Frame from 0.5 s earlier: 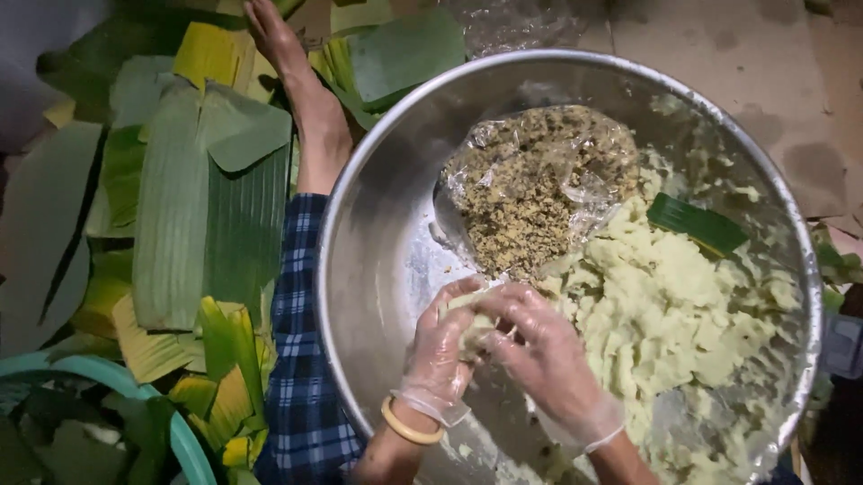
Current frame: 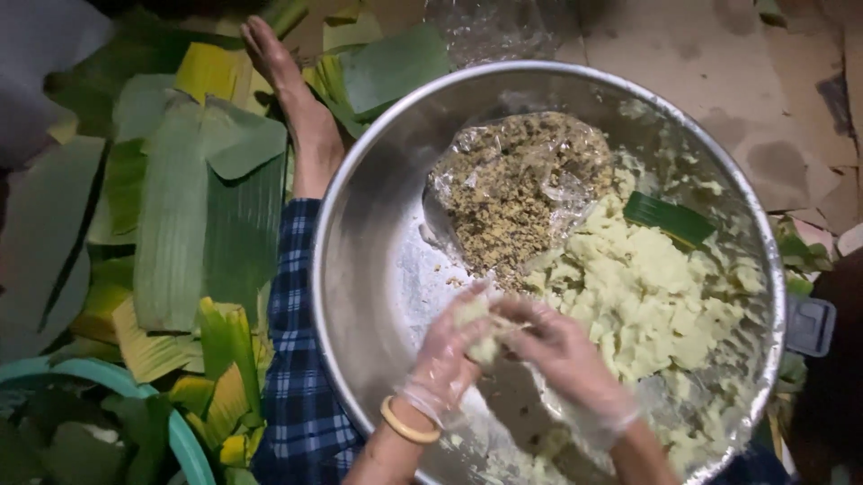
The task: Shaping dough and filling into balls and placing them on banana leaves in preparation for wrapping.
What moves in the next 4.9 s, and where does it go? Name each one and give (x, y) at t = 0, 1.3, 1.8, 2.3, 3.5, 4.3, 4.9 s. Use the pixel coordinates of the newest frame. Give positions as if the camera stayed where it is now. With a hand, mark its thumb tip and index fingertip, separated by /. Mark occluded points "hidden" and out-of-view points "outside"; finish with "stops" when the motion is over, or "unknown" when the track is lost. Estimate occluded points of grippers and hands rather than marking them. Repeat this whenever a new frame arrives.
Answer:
pale green dough piece: (479, 330) (446, 305) (468, 307) (457, 308) (462, 303) (479, 325) (505, 309)
pinch of brown crumbly filling: hidden hidden (523, 301) (513, 296) (505, 286) (486, 305) hidden
left hand: (487, 320)/(485, 279) (449, 290)/(441, 265) (460, 288)/(459, 264) (459, 295)/(451, 267) (464, 296)/(455, 262) (471, 294)/(482, 271) (464, 288)/(461, 255)
right hand: (504, 336)/(496, 305) (478, 260)/(480, 263) (526, 288)/(524, 271) (519, 305)/(514, 288) (504, 309)/(494, 301) (491, 320)/(486, 312) (500, 312)/(498, 278)

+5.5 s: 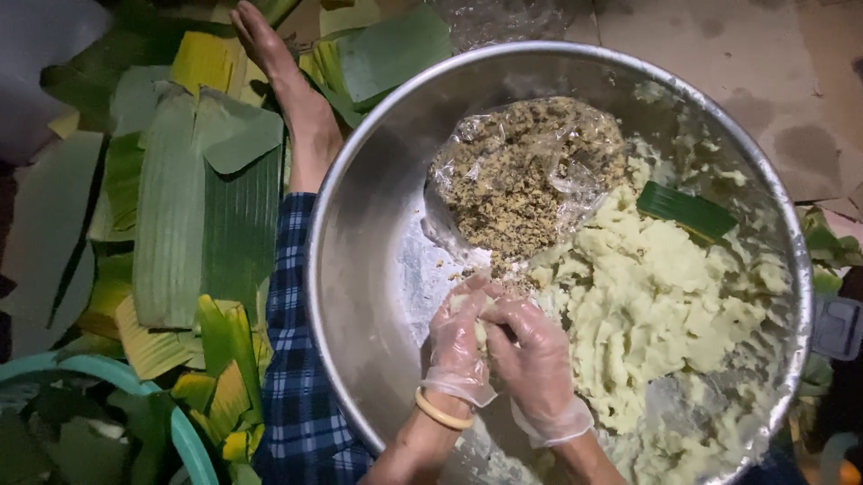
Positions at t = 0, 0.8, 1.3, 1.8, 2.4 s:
pale green dough piece: (475, 317) (460, 313) (497, 324) (468, 365) (502, 327)
left hand: (480, 299)/(480, 275) (462, 294)/(450, 267) (483, 308)/(499, 270) (459, 315)/(489, 283) (503, 315)/(509, 277)
right hand: (484, 334)/(476, 316) (471, 357)/(471, 355) (510, 325)/(503, 283) (453, 353)/(447, 338) (445, 362)/(478, 307)

